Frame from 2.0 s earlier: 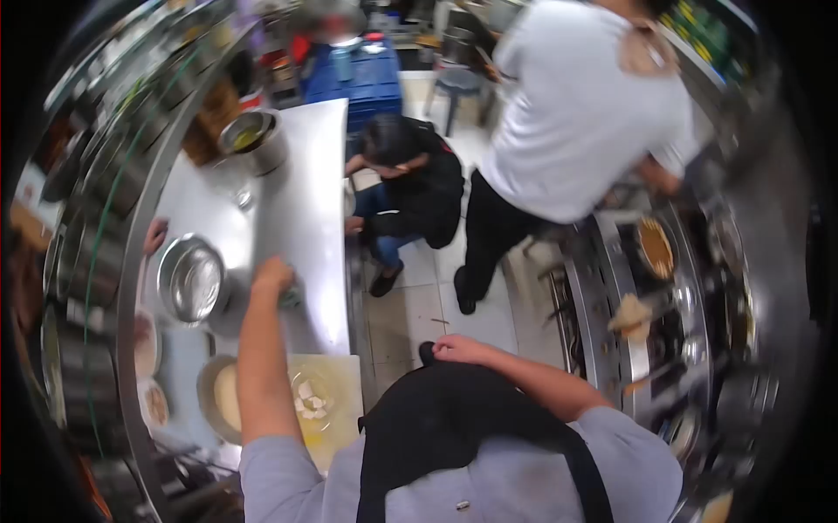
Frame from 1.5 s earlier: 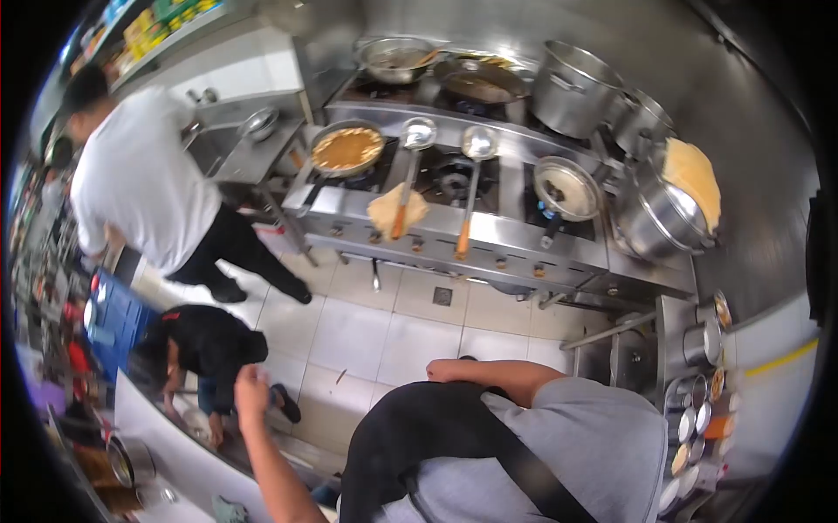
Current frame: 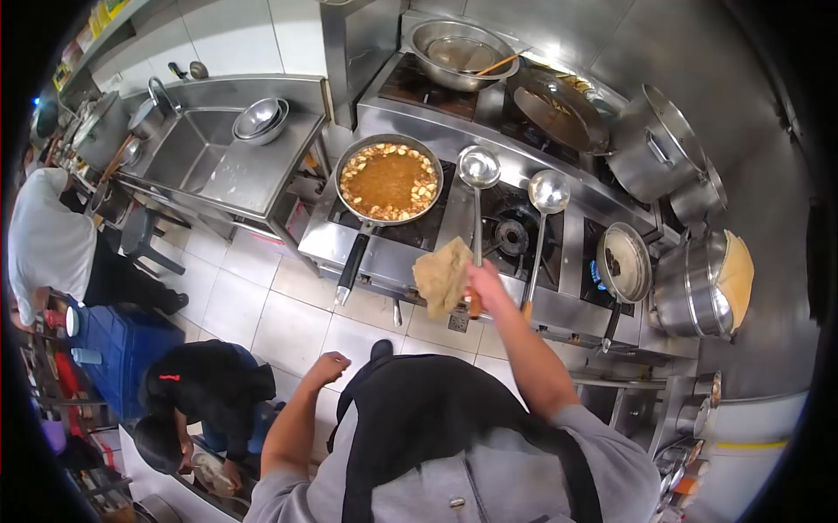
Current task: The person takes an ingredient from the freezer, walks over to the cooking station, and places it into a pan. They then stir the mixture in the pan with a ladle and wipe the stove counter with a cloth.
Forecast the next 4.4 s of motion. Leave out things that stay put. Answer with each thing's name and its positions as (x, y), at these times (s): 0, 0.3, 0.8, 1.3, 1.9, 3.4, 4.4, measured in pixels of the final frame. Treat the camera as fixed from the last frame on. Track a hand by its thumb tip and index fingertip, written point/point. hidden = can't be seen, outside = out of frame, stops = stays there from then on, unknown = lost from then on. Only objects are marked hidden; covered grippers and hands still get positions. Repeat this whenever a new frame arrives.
steel ladle with wooden handle: (477, 222) (485, 204) (439, 181) (422, 216) (420, 232) (441, 202) (419, 221)
left hand: (352, 360)/(349, 364) (335, 296)/(344, 303) (347, 254)/(361, 264) (348, 254)/(360, 264) (348, 253)/(359, 263) (360, 272)/(358, 272) (365, 277)/(362, 277)
right hand: (465, 270)/(465, 266) (487, 278)/(489, 269) (479, 236)/(479, 221) (455, 271)/(452, 263) (456, 306)/(456, 298) (465, 252)/(467, 238) (435, 269)/(432, 261)

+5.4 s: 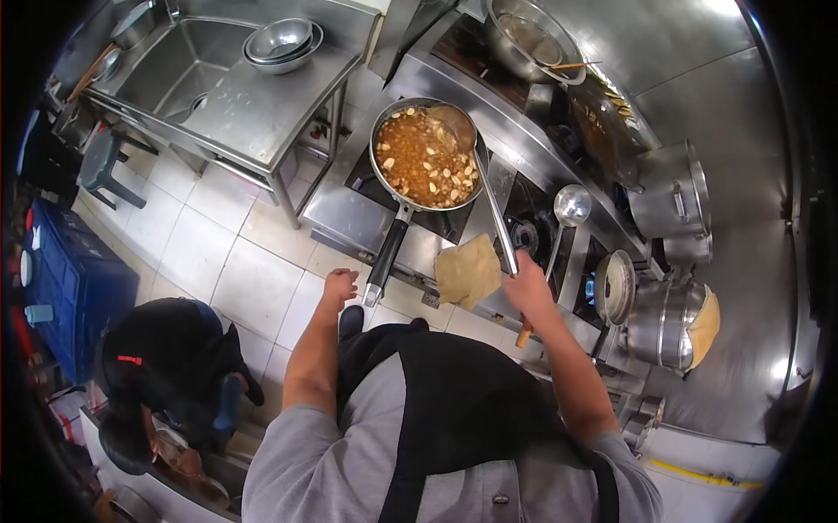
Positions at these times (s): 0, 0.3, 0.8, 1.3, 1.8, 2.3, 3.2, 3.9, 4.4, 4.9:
steel ladle with wooden handle: (491, 203) (479, 227) (483, 246) (499, 208) (504, 197) (483, 241) (500, 251) (499, 230) (496, 178) (469, 202)
left hand: (357, 273)/(352, 271) (346, 287)/(342, 286) (340, 297)/(337, 298) (340, 295)/(339, 294) (349, 305)/(348, 303) (340, 303)/(338, 304) (339, 304)/(337, 305) (350, 288)/(354, 286) (358, 283)/(360, 284) (355, 289)/(353, 291)
right hand: (512, 276)/(518, 266) (499, 299)/(498, 289) (510, 323)/(501, 310) (530, 300)/(533, 283) (535, 268)/(537, 252) (499, 309)/(495, 301) (528, 325)/(518, 313) (526, 318)/(523, 304) (527, 256)/(532, 240) (496, 272)/(493, 262)

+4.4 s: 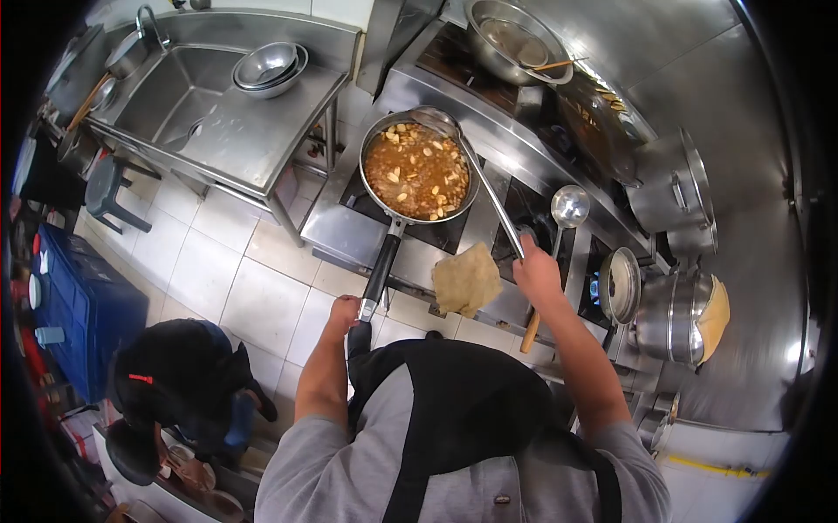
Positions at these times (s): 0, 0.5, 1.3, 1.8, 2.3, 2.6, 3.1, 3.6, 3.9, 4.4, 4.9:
steel ladle with wooden handle: (484, 186) (457, 213) (472, 235) (493, 194) (477, 215) (464, 243) (469, 260) (480, 241) (480, 242) (464, 256) (460, 230)
left hand: (359, 297)/(362, 299) (356, 304)/(355, 305) (344, 305)/(345, 303) (327, 318)/(326, 321) (299, 343)/(299, 347) (316, 331)/(315, 336) (316, 335)/(314, 342) (329, 323)/(326, 325) (331, 323)/(331, 329) (316, 331)/(313, 336) (281, 335)/(282, 339)
right hand: (521, 262)/(525, 245) (489, 280)/(485, 271) (509, 327)/(506, 312) (528, 260)/(527, 235) (504, 283)/(505, 265) (501, 301)/(495, 295) (512, 323)/(503, 310) (516, 335)/(513, 326) (519, 343)/(522, 333) (498, 336)/(503, 317) (491, 303)/(498, 278)

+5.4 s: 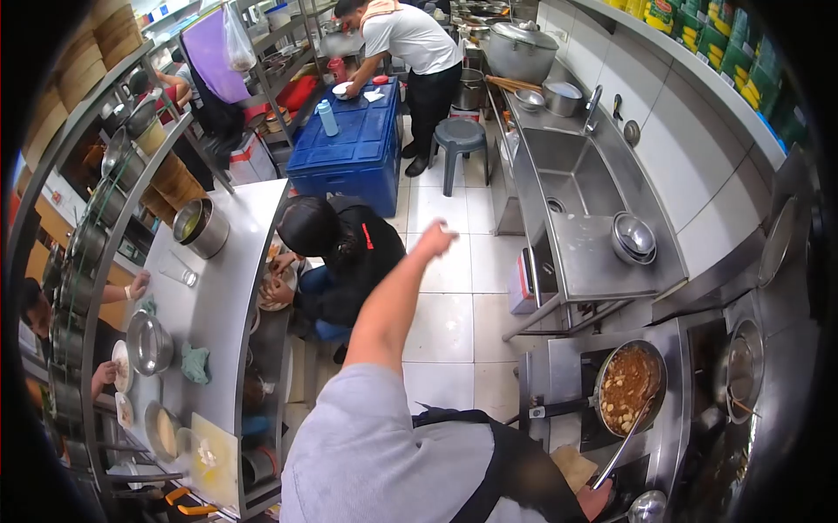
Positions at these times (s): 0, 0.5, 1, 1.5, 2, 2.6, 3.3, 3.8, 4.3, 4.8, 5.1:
steel ladle with wooden handle: (631, 434) (632, 432) (629, 430) (614, 440) (621, 433) (633, 441) (621, 454) (609, 451) (613, 446) (647, 428) (627, 429)
left hand: (456, 238)/(445, 226) (426, 144)/(409, 138) (443, 365)/(448, 360) (448, 298)/(441, 288) (370, 143)/(345, 144) (477, 290)/(478, 293) (527, 397)/(524, 395) (530, 405)/(527, 394) (534, 408)/(530, 397) (539, 404)/(537, 392) (536, 403)/(536, 392)
right hand: (587, 483)/(601, 478) (587, 479)/(598, 476) (587, 477)/(594, 474) (596, 477)/(590, 473) (593, 478)/(590, 472) (586, 498)/(596, 493) (576, 495)/(580, 495) (575, 496)/(577, 487) (565, 504)/(573, 498) (606, 485)/(617, 481) (593, 474)/(598, 471)

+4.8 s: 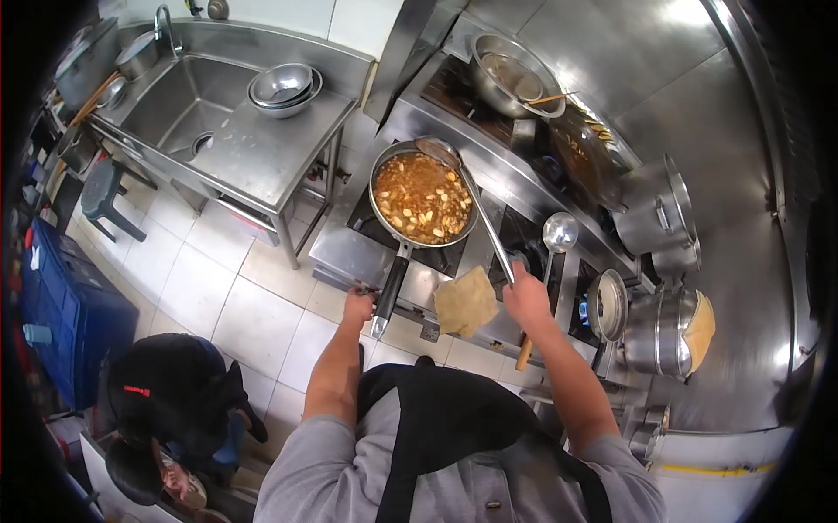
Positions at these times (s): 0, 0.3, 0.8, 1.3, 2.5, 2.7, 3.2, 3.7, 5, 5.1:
steel ladle with wooden handle: (482, 212) (465, 235) (466, 264) (477, 274) (482, 241) (487, 242) (482, 266) (482, 275) (456, 248) (457, 244)
left hand: (374, 294)/(361, 285) (372, 295)/(361, 286) (372, 295)/(361, 285) (370, 293)/(366, 288) (331, 351)/(324, 340) (327, 350)/(318, 337) (335, 352)/(324, 341) (371, 307)/(383, 313) (406, 290)/(403, 300) (407, 289)/(403, 300)
right hand: (513, 287)/(516, 273) (490, 297)/(491, 288) (496, 320)/(484, 310) (508, 361)/(502, 350) (501, 307)/(501, 292) (503, 307)/(504, 292) (486, 317)/(483, 312) (501, 341)/(493, 332) (480, 332)/(486, 318) (479, 326)/(486, 312)

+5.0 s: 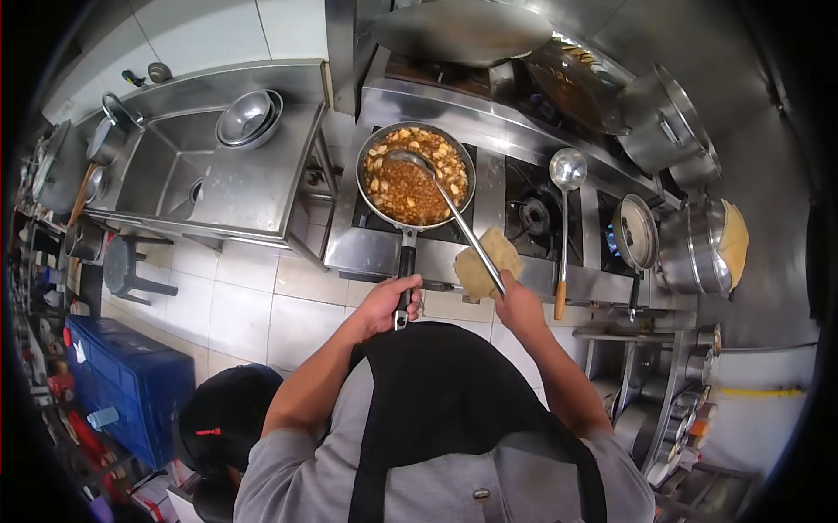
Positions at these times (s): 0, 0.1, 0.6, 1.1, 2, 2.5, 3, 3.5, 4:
steel ladle with wooden handle: (458, 220) (458, 216) (467, 211) (445, 216) (462, 251) (487, 248) (493, 190) (488, 233) (483, 246)
left hand: (417, 277)/(418, 287) (418, 276)/(417, 287) (413, 275)/(410, 282) (411, 277)/(413, 283) (397, 271)/(400, 277) stops
right hand: (502, 297)/(506, 282) (500, 291)/(504, 276) (495, 278)/(498, 262) (479, 281)/(484, 269) (489, 305)/(481, 297) (516, 323)/(514, 313) (536, 250)/(536, 238) (509, 297)/(508, 284) (518, 315)/(508, 305)

